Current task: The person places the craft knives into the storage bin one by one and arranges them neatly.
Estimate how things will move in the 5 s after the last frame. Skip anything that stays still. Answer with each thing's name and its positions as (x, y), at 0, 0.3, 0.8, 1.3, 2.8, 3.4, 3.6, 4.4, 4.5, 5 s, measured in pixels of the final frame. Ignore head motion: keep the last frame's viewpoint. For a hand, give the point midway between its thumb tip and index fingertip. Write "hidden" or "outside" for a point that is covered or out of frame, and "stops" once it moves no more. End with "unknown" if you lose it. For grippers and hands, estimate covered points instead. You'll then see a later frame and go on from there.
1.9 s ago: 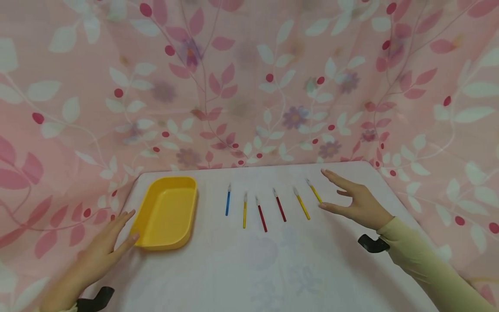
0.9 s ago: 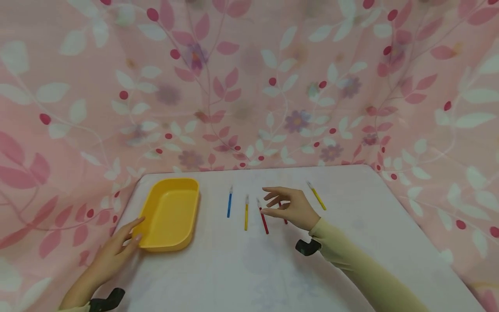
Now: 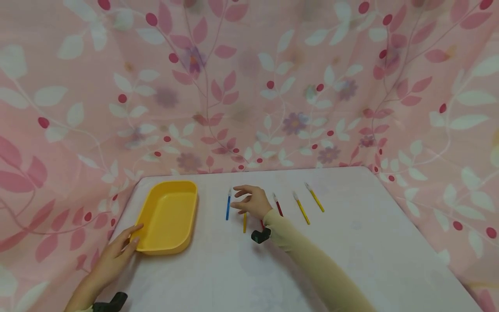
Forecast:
blue craft knife: (228, 205) (228, 205) (228, 205) (228, 205) (228, 206) (227, 204) (225, 202) (202, 196) (199, 196) (181, 200)
right hand: (230, 198) (225, 197) (225, 197) (224, 199) (223, 200) (221, 197) (219, 194) (195, 188) (191, 188) (174, 192)

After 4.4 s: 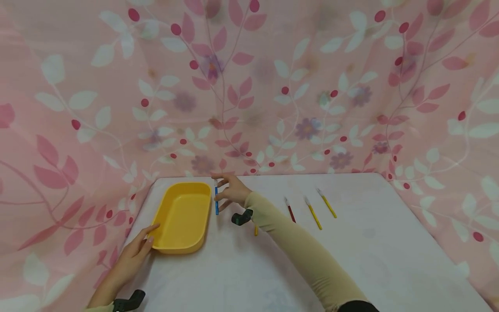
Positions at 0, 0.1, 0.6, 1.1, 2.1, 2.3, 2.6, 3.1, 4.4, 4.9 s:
blue craft knife: (217, 198) (214, 198) (197, 200) (184, 206) (177, 214) (176, 216) (176, 219) hidden (175, 218) (175, 218)
right hand: (209, 189) (206, 189) (190, 193) (177, 197) (173, 205) (172, 207) (172, 210) unknown

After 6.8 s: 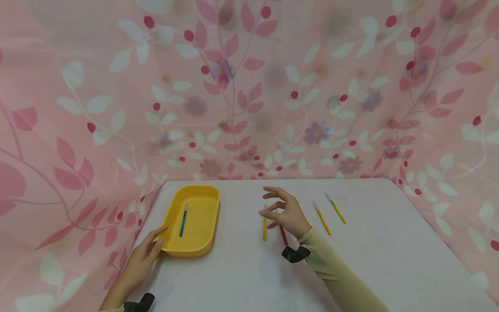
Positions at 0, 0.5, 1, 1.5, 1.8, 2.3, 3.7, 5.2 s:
right hand: (259, 202) (263, 208) (263, 211) (263, 213) (262, 213) (260, 214) (259, 215) (255, 213)

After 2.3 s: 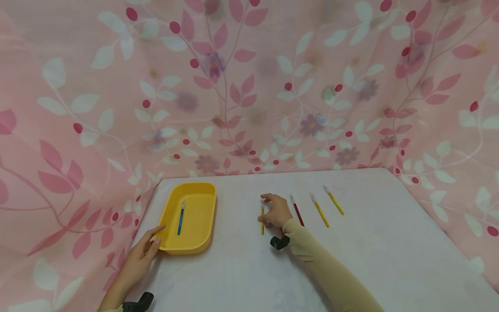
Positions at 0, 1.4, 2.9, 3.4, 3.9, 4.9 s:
yellow craft knife: (263, 218) (262, 217) (258, 218) (249, 212) (233, 208) (199, 207)
right hand: (258, 209) (257, 210) (252, 208) (242, 203) (226, 198) (193, 196)

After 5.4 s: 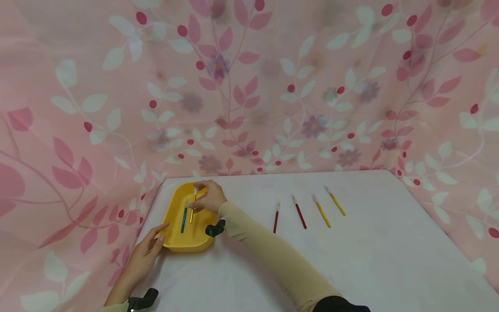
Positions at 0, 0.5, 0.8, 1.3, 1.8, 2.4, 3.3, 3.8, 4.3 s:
yellow craft knife: (193, 205) (186, 209) (188, 212) stops
right hand: (186, 196) (182, 201) (183, 202) (183, 206) (181, 207) (181, 206) (181, 196) (203, 189) (232, 191)

